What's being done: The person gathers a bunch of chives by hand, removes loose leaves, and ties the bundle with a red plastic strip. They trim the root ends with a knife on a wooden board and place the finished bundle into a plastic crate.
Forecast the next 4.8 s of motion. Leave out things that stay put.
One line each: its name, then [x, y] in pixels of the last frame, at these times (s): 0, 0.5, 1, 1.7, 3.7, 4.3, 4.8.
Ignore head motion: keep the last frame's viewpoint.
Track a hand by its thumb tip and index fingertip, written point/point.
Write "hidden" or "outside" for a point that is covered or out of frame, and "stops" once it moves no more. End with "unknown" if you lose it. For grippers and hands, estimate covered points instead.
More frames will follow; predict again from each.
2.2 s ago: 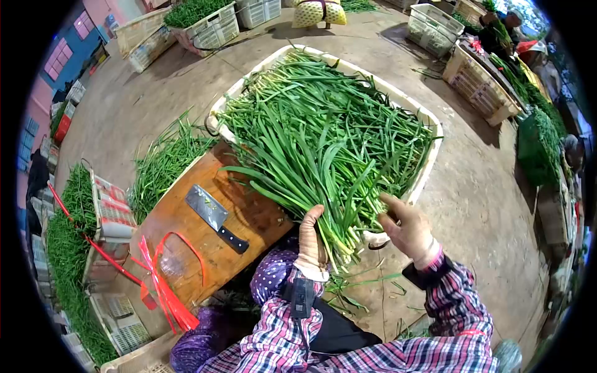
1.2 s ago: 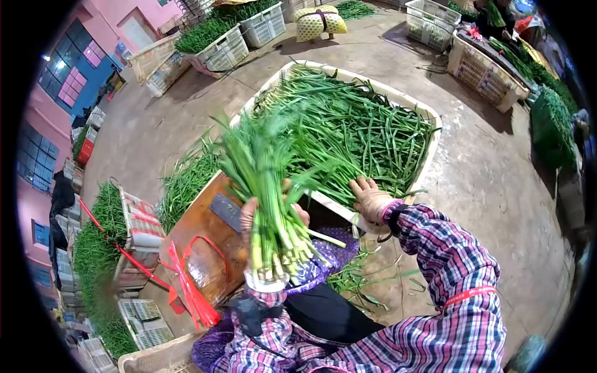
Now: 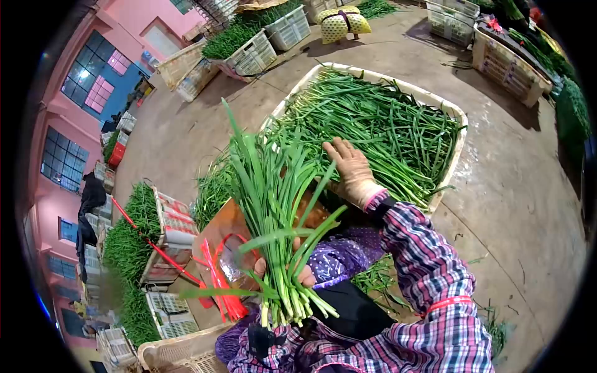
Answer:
bunch of green chives: [275, 233] [256, 236] [238, 257] [227, 248] [228, 229] [204, 289] [202, 319]
left hand: [262, 257]/[298, 236] [244, 268]/[281, 253] [231, 286]/[258, 282] [247, 290]/[258, 271] [249, 254]/[247, 241] [226, 300]/[218, 280] [174, 312]/[180, 308]
right hand: [328, 179]/[328, 140] [321, 156]/[311, 134] [379, 107]/[369, 105] [280, 304]/[269, 270] [231, 231]/[220, 232] [230, 292]/[213, 268] [249, 317]/[221, 292]

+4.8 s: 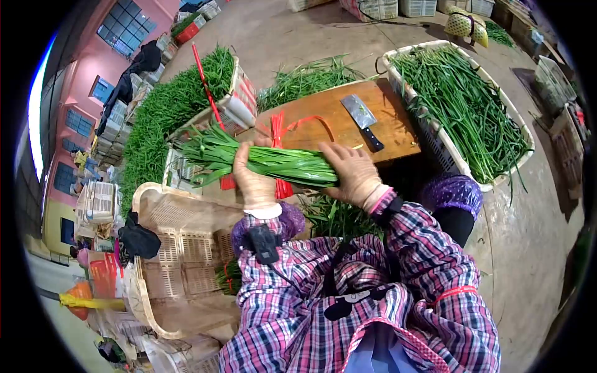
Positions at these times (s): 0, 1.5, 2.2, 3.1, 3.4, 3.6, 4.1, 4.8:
bunch of green chives: [275, 162] [252, 170] [249, 157] [247, 166] [256, 172] [254, 176] [264, 176] [256, 178]
left hand: [244, 142]/[253, 141] [195, 155]/[209, 150] [216, 131]/[226, 128] [208, 146]/[214, 145] [210, 157]/[217, 155] [202, 171]/[209, 167] [207, 168]/[218, 173] [205, 174]/[211, 168]
right hand: [328, 185]/[324, 140] [369, 211]/[375, 213] [326, 188]/[328, 187] [321, 181]/[326, 171] [320, 191]/[324, 187] [340, 212]/[343, 213] [322, 177]/[315, 185] [375, 221]/[366, 200]

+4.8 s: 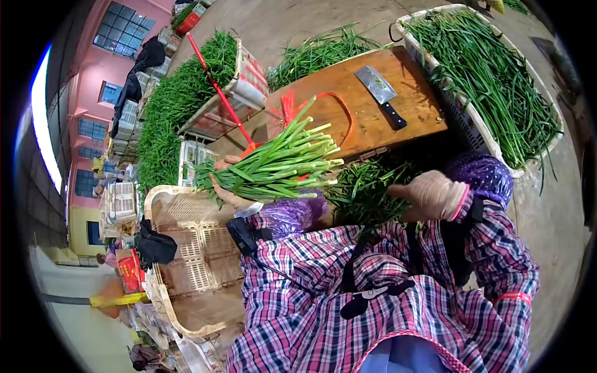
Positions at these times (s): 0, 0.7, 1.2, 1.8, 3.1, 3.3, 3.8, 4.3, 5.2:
bunch of green chives: [266, 170] [263, 173] [259, 181] [254, 190] [268, 188] [274, 186] [243, 194] [237, 203] [243, 193]
left hand: [211, 172]/[217, 165] [200, 155]/[208, 159] [195, 165]/[203, 165] [190, 176]/[195, 178] [199, 191]/[215, 186] [203, 183]/[222, 184] [175, 188]/[183, 201] [170, 192]/[172, 201] [170, 193]/[179, 190]
right hand: [398, 215]/[388, 190] [353, 174]/[337, 156] [345, 195]/[328, 172] [395, 186]/[382, 166] [358, 159]/[358, 157] [364, 161]/[364, 161] [423, 164]/[417, 157] [343, 204]/[331, 170] [365, 203]/[360, 188]

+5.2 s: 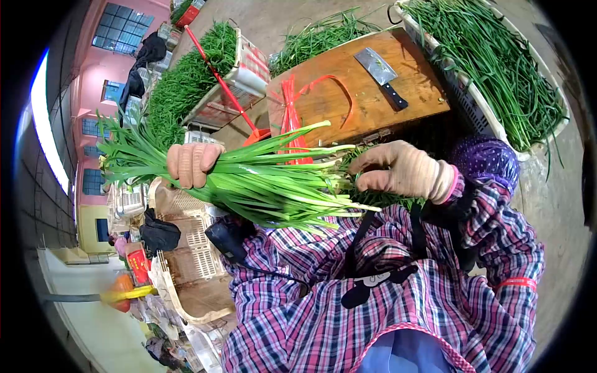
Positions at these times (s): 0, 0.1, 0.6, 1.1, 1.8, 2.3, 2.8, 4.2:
bunch of green chives: [238, 175] [240, 174] [239, 171] [231, 171] [241, 169] [247, 166] [240, 115] [393, 93]
left hand: [166, 178]/[175, 175] [167, 176]/[178, 171] [173, 177]/[192, 169] [173, 158]/[181, 158] [183, 158]/[191, 164] [187, 153]/[199, 153] [237, 102]/[254, 106] [323, 53]/[335, 50]
right hand: [362, 183]/[357, 168] [340, 189]/[343, 176] [331, 179]/[338, 177] [389, 148]/[382, 132] [409, 183]/[408, 176] [353, 173]/[348, 138] [381, 153]/[377, 114] [404, 84]/[375, 89]

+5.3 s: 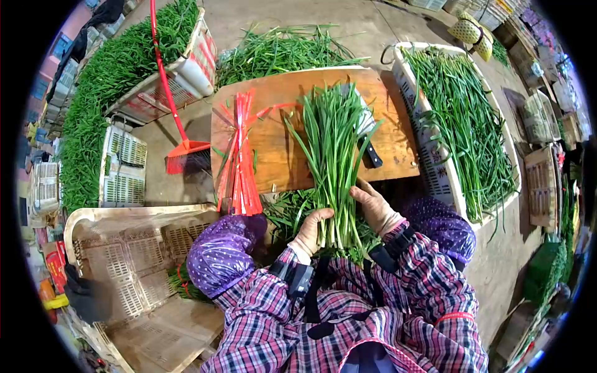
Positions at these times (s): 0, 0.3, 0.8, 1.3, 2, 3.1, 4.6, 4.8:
bunch of green chives: [334, 168] [337, 175] [338, 170] [337, 166] [340, 173] [334, 176] [337, 182] [336, 187]
left hand: [330, 209]/[341, 205] [330, 208]/[341, 205] [328, 203]/[342, 202] [343, 211]/[346, 209] [338, 209]/[346, 209] [336, 214]/[351, 217] [330, 235]/[337, 236] [329, 247]/[335, 243]
right hand: [352, 186]/[351, 175] [359, 212]/[354, 202] [355, 214]/[353, 205] [348, 217]/[352, 205] [356, 218]/[352, 211] [345, 220]/[351, 198] [367, 245]/[365, 223] [398, 249]/[394, 238]

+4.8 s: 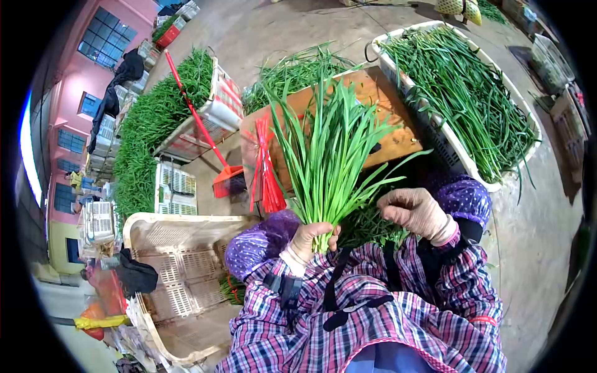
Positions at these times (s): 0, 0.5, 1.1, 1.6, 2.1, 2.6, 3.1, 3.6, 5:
bunch of green chives: [326, 171] [341, 173] [350, 173] [350, 169] [353, 171] [357, 171] [359, 175] [355, 178] [350, 170]
left hand: [328, 224]/[338, 222] [345, 242]/[350, 235] [348, 245]/[350, 245] [344, 244]/[347, 244] [344, 245]/[347, 244] [348, 245]/[349, 238] [351, 245]/[352, 242] [353, 244]/[355, 239] [347, 233]/[351, 225]
right hand: [383, 213]/[381, 204] [368, 168]/[367, 163] [359, 203]/[363, 195] [360, 208]/[358, 199] [356, 215]/[358, 203] [367, 217]/[362, 205] [373, 212]/[369, 207] [366, 214]/[366, 202] [355, 227]/[356, 219]

